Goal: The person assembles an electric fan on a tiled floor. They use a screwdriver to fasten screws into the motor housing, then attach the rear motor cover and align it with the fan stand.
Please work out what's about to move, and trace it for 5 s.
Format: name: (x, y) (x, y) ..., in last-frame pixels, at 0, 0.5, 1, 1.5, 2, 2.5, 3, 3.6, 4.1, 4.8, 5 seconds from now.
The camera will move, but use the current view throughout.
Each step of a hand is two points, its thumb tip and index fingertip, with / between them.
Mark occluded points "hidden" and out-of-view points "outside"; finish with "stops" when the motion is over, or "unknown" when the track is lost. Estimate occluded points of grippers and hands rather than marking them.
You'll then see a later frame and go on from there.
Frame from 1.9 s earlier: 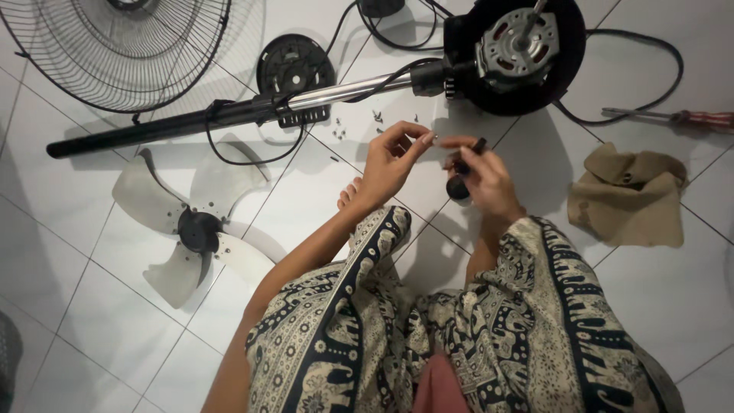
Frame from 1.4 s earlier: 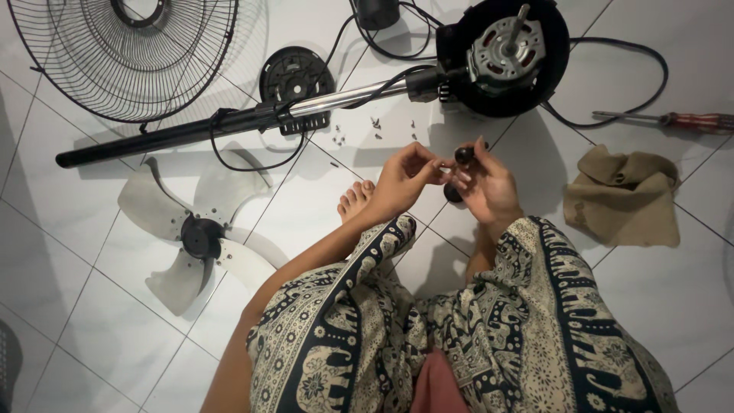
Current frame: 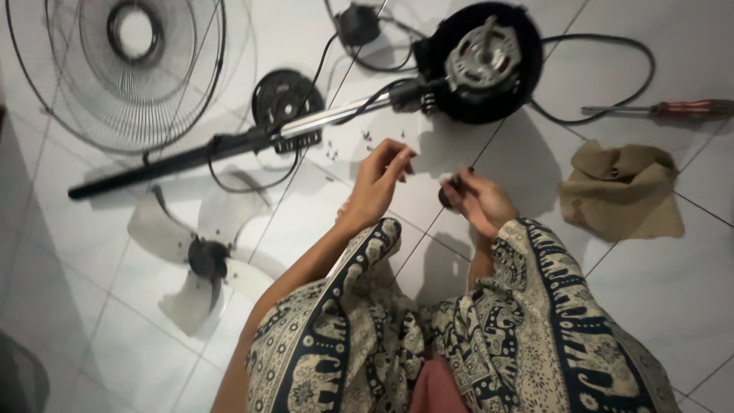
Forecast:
fan motor with black housing and pole: (482, 62) (517, 93) (490, 87) (487, 71) (490, 64) (493, 68) (491, 67) (487, 68) (481, 72) (475, 75) (472, 78)
small black oscillation knob: (461, 178) (574, 154) (569, 102) (558, 75) (548, 78) (552, 67) (549, 68) (545, 75) (544, 75) (543, 80) (537, 86)
left hand: (407, 152)/(413, 156) (461, 123)/(461, 61) (459, 121)/(471, 38) (484, 113)/(489, 22) (471, 122)/(481, 30) (472, 119)/(483, 32) (474, 115)/(482, 26) (474, 114)/(484, 30) (475, 117)/(482, 28) (470, 115)/(484, 25) (467, 117)/(484, 23)
right hand: (465, 166)/(454, 176) (561, 160)/(554, 163) (552, 102)/(555, 94) (540, 95)/(542, 85) (541, 98)/(541, 90) (541, 92)/(542, 85) (539, 89)/(537, 84) (532, 96)/(539, 85) (534, 85)/(535, 83) (537, 78)/(526, 93) (535, 86)/(511, 98)

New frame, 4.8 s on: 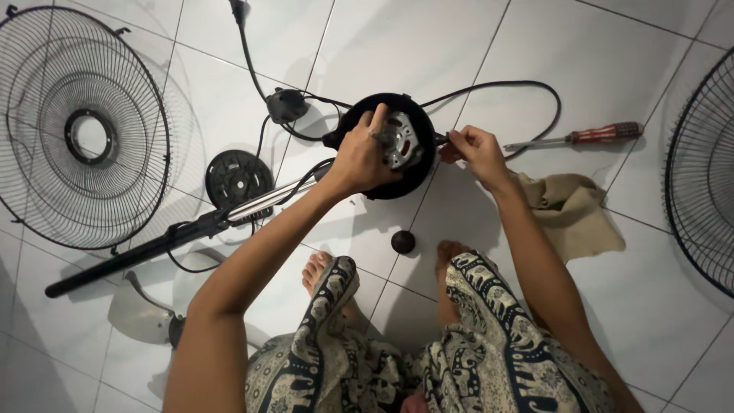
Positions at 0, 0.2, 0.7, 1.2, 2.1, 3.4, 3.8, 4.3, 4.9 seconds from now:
red-handled screwdriver: (576, 138) (576, 138) (576, 138) (542, 136) (510, 119) (505, 113) (505, 115) stops
right hand: (452, 131)/(449, 143) (455, 136)/(440, 148) (588, 132)/(596, 139) (558, 120)/(553, 127) (509, 113)/(505, 114) (546, 97)/(549, 85) (532, 89)/(534, 99) (534, 86)/(534, 97) (528, 85)/(533, 108)

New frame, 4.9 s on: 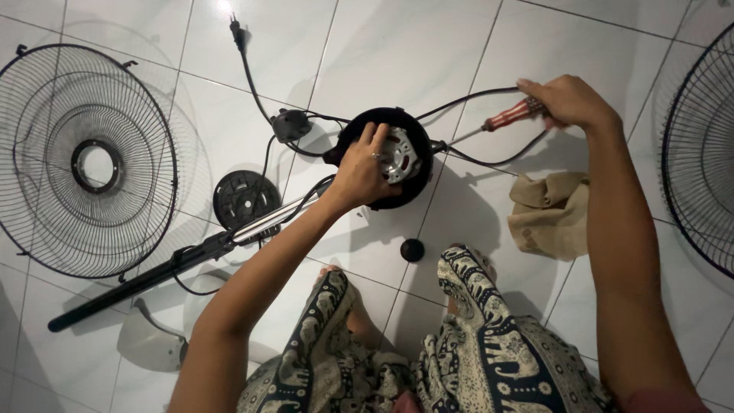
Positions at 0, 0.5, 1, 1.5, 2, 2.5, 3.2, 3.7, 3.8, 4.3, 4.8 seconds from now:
fan motor with black housing and pole: (385, 157) (385, 157) (386, 156) (384, 157) (385, 160) (388, 158) (387, 167) (385, 177) stops
red-handled screwdriver: (498, 120) (496, 119) (494, 113) (495, 117) (496, 122) (500, 118) (496, 134) (488, 137) (496, 143) (501, 137) (501, 135)
left hand: (397, 192)/(387, 125) (397, 192)/(386, 125) (397, 190)/(386, 124) (396, 189)/(386, 127) (397, 191)/(386, 127) (399, 191)/(389, 125) (404, 197)/(390, 133) (399, 207)/(395, 146) stops
right hand: (521, 87)/(529, 109) (522, 84)/(522, 101) (528, 82)/(517, 84) (530, 90)/(522, 89) (525, 102)/(516, 101) (534, 95)/(527, 95) (505, 139)/(509, 120) (492, 143)/(511, 136) (504, 153)/(505, 129) (533, 137)/(521, 123) (534, 126)/(527, 113)

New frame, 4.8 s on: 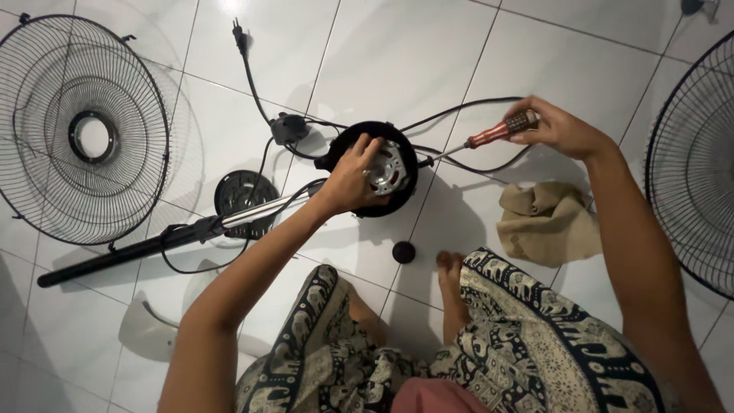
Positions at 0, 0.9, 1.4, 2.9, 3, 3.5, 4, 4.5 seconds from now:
red-handled screwdriver: (484, 138) (483, 134) (482, 138) (488, 145) (488, 148) stops
right hand: (515, 129)/(508, 117) (509, 115)/(506, 128) (515, 119)/(511, 127) (499, 154)/(495, 141) (497, 154)/(490, 146) (484, 166)/(487, 161) (486, 154)/(485, 152) (478, 148)/(487, 166)

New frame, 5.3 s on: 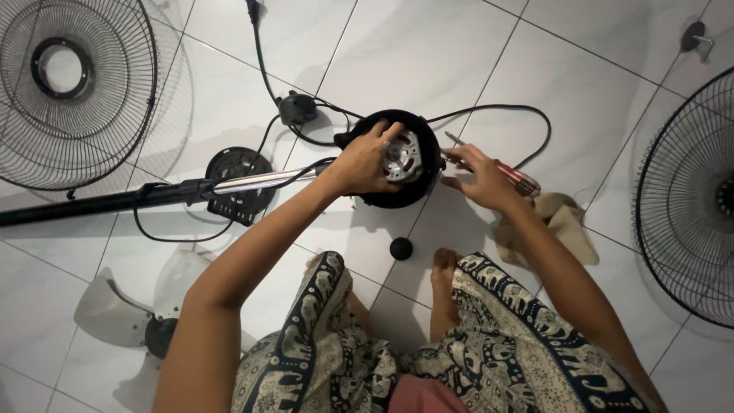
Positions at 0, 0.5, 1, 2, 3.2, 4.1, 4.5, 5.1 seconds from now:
red-handled screwdriver: (495, 165) (495, 165) (495, 165) (495, 165) (495, 165) (489, 157) (508, 161) (508, 158)
right hand: (444, 181)/(445, 154) (444, 169)/(439, 159) (448, 169)/(442, 159) (446, 172)/(443, 161) (447, 155)/(443, 152) (480, 154)/(497, 148) (513, 171)/(514, 161) (517, 165)/(515, 152)

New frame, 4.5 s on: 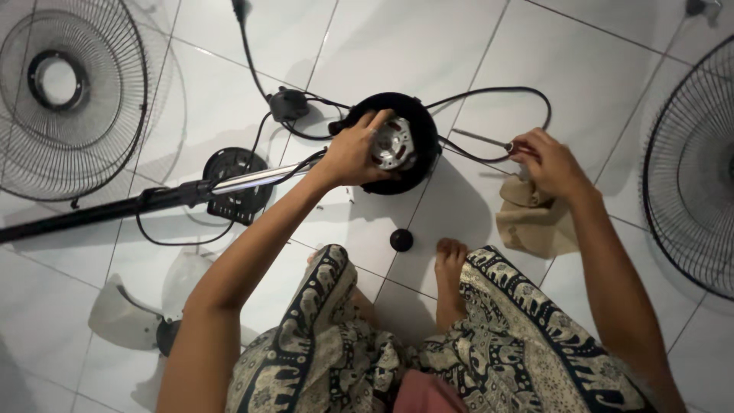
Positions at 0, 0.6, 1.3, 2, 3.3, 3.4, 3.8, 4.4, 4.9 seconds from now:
fan motor with black housing and pole: (390, 143) (390, 146) (392, 151) (395, 163) (395, 160) (394, 160) stops
red-handled screwdriver: (509, 147) (509, 144) (488, 146) (487, 157) (492, 156) (491, 150) (494, 151) (491, 148) (489, 146)
left hand: (396, 179)/(393, 113) (398, 184)/(392, 115) (401, 189)/(400, 125) (397, 196)/(400, 130) stops
right hand: (515, 156)/(515, 147) (519, 150)/(516, 137) (488, 152)/(486, 144) (490, 168)/(490, 157) (519, 132)/(513, 146) (532, 137)/(528, 126) (529, 131)/(523, 147) (524, 145)/(520, 132) (529, 128)/(519, 128)

